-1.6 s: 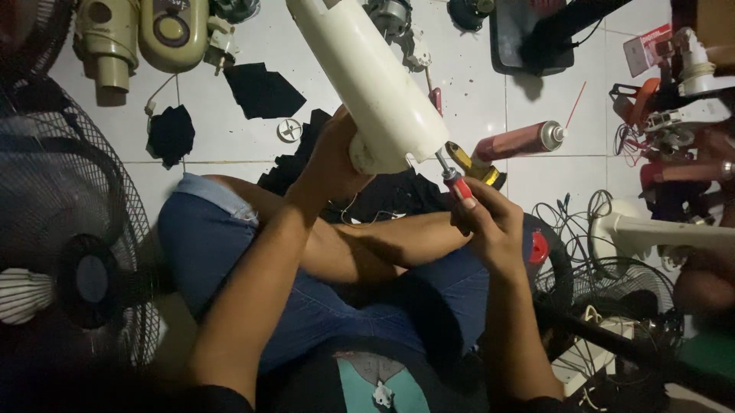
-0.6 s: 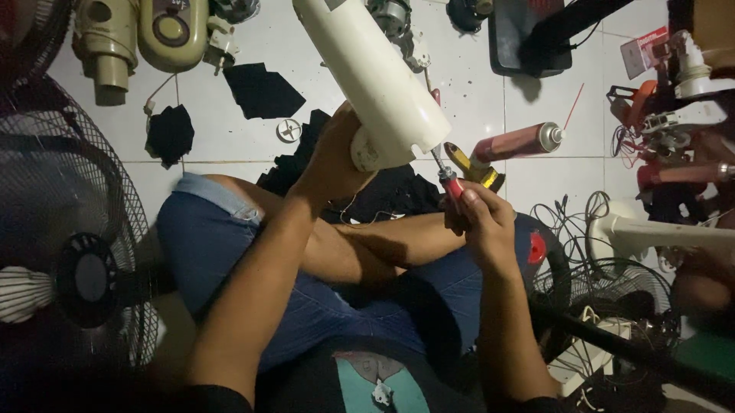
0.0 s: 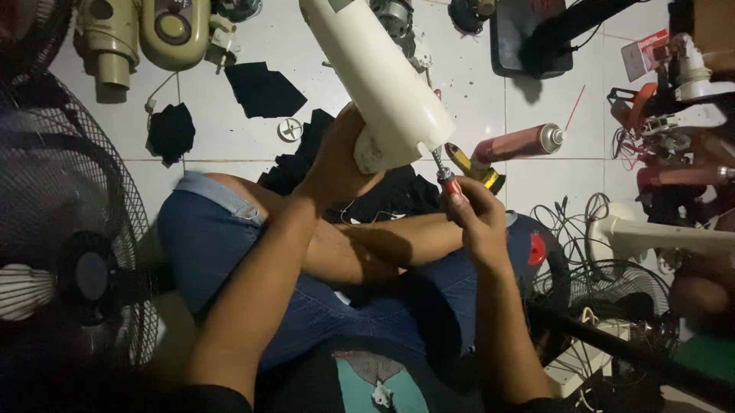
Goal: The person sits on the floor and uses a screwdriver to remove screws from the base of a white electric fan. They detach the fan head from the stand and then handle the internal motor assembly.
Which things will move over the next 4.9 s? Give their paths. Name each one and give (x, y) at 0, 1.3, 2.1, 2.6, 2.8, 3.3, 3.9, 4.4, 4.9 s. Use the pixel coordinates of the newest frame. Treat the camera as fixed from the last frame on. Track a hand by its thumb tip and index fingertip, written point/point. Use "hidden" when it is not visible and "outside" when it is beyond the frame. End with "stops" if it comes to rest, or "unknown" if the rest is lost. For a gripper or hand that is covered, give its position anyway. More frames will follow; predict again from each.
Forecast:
white fan stand with black base plate: (382, 86) (389, 94) (399, 95) (413, 108) (413, 108) (412, 108) (411, 108) (410, 107) (404, 104)
screwdriver with red and white striped handle: (448, 184) (500, 136) (497, 163) (527, 180) (533, 184) (536, 195) (537, 201) (542, 174) (531, 155)
left hand: (390, 153)/(389, 125) (415, 188)/(395, 115) (414, 187)/(394, 116) (421, 198)/(408, 134) (423, 206)/(414, 136) (420, 214)/(414, 138) (419, 209)/(413, 133) (424, 202)/(415, 136) (422, 201)/(410, 132)
right hand: (453, 196)/(448, 182) (432, 146)/(458, 150) (432, 164)/(440, 163) (444, 182)/(470, 181) (446, 186)/(476, 185) (461, 184)/(491, 184) (458, 182)/(482, 184) (457, 178)/(483, 184) (467, 179)/(483, 173)

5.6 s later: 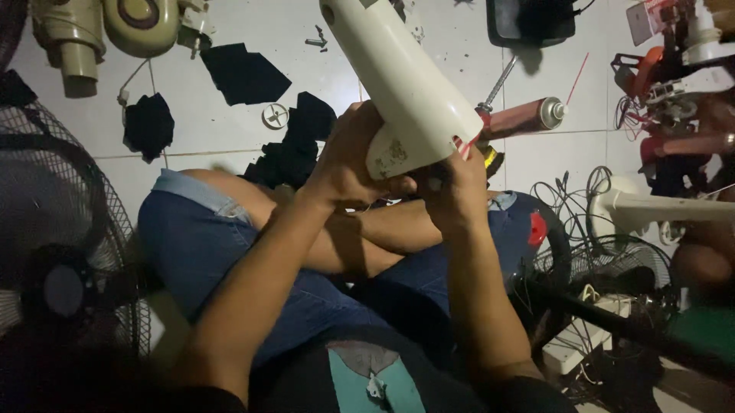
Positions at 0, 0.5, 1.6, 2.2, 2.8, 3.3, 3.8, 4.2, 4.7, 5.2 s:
white fan stand with black base plate: (405, 87) (401, 87) (400, 86) (398, 155) (398, 170) (402, 171) (406, 169) (407, 164) stops
screwdriver with red and white striped handle: (482, 111) (488, 116) (526, 100) (521, 98) (491, 112) (528, 107) (501, 148) (502, 147) (505, 146) (516, 151)
left hand: (415, 186)/(405, 115) (411, 170)/(398, 102) (409, 175)/(397, 107) (395, 124)/(412, 145) (388, 131)/(398, 150) (398, 141)/(408, 158) (391, 139)/(414, 154) (404, 189)/(416, 162) (414, 171)/(415, 157) (402, 182)/(410, 165)
right hand: (416, 141)/(425, 127) (438, 141)/(444, 151) (458, 145)/(479, 143) (436, 149)/(467, 148) (455, 166)/(478, 150) (456, 157)/(483, 147) (440, 192)/(467, 182) (437, 180)/(459, 176) stops

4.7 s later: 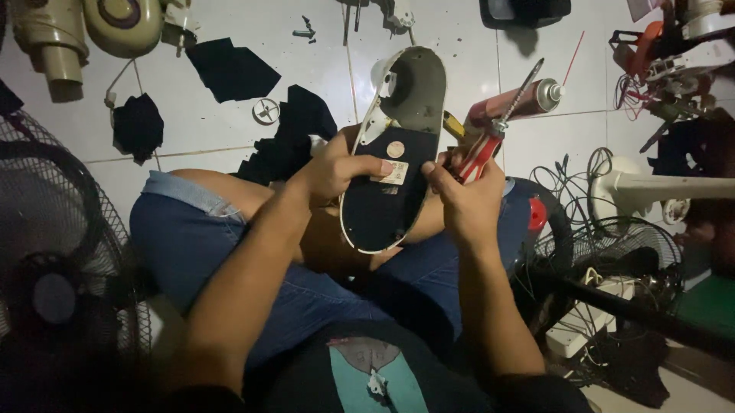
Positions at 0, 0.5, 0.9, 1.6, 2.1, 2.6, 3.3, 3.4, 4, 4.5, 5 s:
white fan stand with black base plate: (395, 150) (393, 155) (394, 157) (409, 148) (404, 158) (403, 156) (398, 161) (396, 161) (396, 143) (399, 137) (400, 126)
screwdriver with red and white striped handle: (495, 132) (505, 136) (506, 140) (519, 140) (513, 135) (511, 134) (516, 139) (517, 140) (541, 133) (491, 128) (427, 123)
left hand: (401, 162)/(402, 147) (391, 174)/(398, 157) (405, 188)/(411, 161) (398, 192)/(412, 146) (399, 188)/(409, 156) (401, 179)/(407, 148) (400, 185)/(407, 167) (402, 182)/(408, 163) (400, 167)/(401, 149) (401, 176)/(401, 133) (386, 171)/(402, 139)
right hand: (423, 163)/(451, 164) (423, 166)/(449, 167) (426, 170)/(450, 169) (429, 174)/(460, 165) (428, 164)/(452, 159) (431, 169)/(451, 161) (429, 173)/(455, 169) (427, 172)/(454, 168) (475, 173)/(492, 160) (421, 179)/(435, 165) (389, 161)/(396, 149)

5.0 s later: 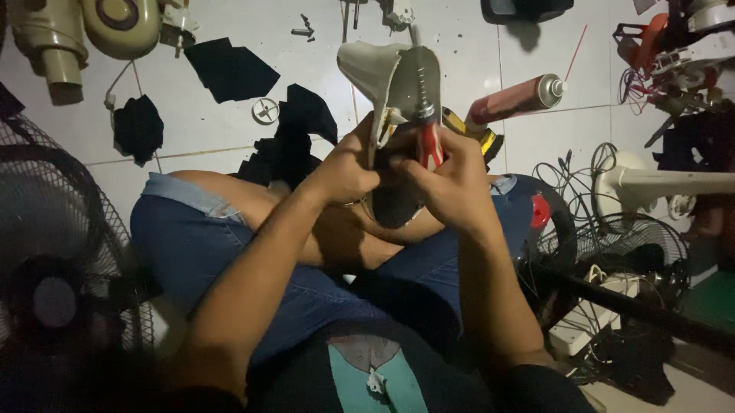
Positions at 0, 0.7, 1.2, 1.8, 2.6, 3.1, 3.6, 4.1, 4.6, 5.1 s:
screwdriver with red and white striped handle: (426, 120) (409, 120) (403, 125) (387, 131) (483, 132) (486, 166) (452, 161) (449, 161) (449, 158) (448, 154)
left hand: (385, 170)/(402, 137) (392, 170)/(396, 134) (400, 171)/(399, 140) (389, 168)/(395, 156) (389, 158)/(398, 140) (359, 106)/(391, 104) (363, 110)/(386, 103) (368, 110)/(395, 120) (371, 113)/(400, 108) (368, 112)/(394, 111)
right hand: (388, 160)/(395, 147) (396, 161)/(402, 151) (393, 156)/(398, 142) (388, 161)/(386, 139) (487, 167)/(518, 143) (504, 187)/(536, 161) (458, 177)/(495, 151) (457, 174)/(489, 152) (478, 172)/(506, 144) (488, 164)/(524, 126)

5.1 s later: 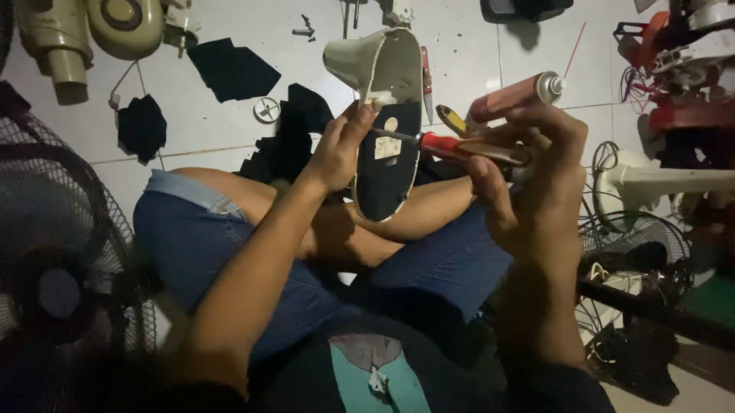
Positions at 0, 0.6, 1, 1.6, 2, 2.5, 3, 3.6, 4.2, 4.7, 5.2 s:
white fan stand with black base plate: (387, 122) (384, 120) (382, 120) (383, 120) (382, 119) (380, 117) (379, 117) (375, 116) (371, 113) stops
screwdriver with red and white striped handle: (443, 146) (440, 146) (439, 147) (439, 144) (439, 139) (432, 145) (431, 145) (434, 143) (432, 143) stops
left hand: (367, 109)/(392, 108) (363, 109)/(387, 105) (364, 107)/(387, 109) (365, 107)/(387, 100) (362, 108)/(383, 112) (360, 105)/(381, 100) (358, 106)/(362, 129) (362, 105)/(379, 108) (362, 103)/(370, 114) (355, 97)/(367, 118) (361, 103)/(358, 127)
right hand: (482, 155)/(517, 117) (465, 155)/(499, 118) (464, 163)/(505, 121) (461, 158)/(504, 113) (460, 171)/(490, 108) (455, 162)/(489, 115) (457, 148)/(484, 109) (452, 168)/(477, 99) (441, 163)/(479, 101) (444, 166)/(460, 131) (444, 158)/(470, 131)

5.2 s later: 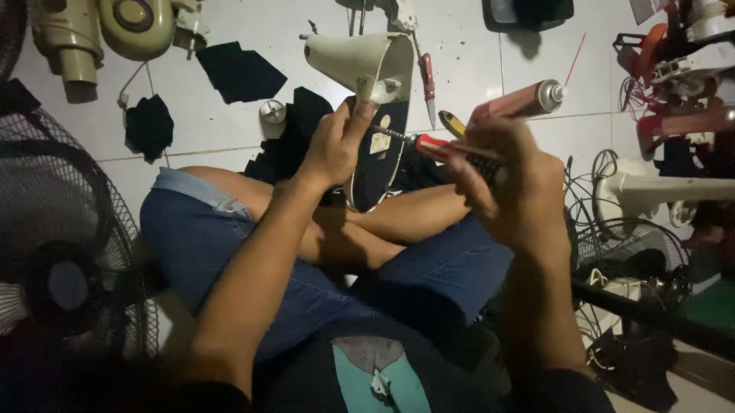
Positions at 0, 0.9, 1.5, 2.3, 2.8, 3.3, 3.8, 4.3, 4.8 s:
white fan stand with black base plate: (374, 116) (349, 81) (310, 54) (343, 60) (339, 88) (340, 93) (337, 85) (341, 59) (356, 78)
screwdriver with red and white striped handle: (435, 147) (433, 135) (398, 141) (407, 158) (440, 134) (436, 95) (401, 60) (443, 67) (409, 138)
left hand: (368, 106)/(364, 130) (359, 94)/(349, 105) (335, 100)/(299, 101) (340, 101)/(317, 108) (303, 67)/(301, 113) (311, 79)/(340, 80) (297, 76)/(318, 64) (292, 47)/(334, 38) (326, 68)/(356, 71)
right hand: (450, 159)/(477, 134) (429, 157)/(451, 119) (418, 144)/(407, 149) (416, 167)/(419, 147) (448, 160)/(449, 122) (409, 112)/(422, 113) (389, 85)/(402, 74) (399, 83)/(420, 79) (359, 183)/(384, 170)

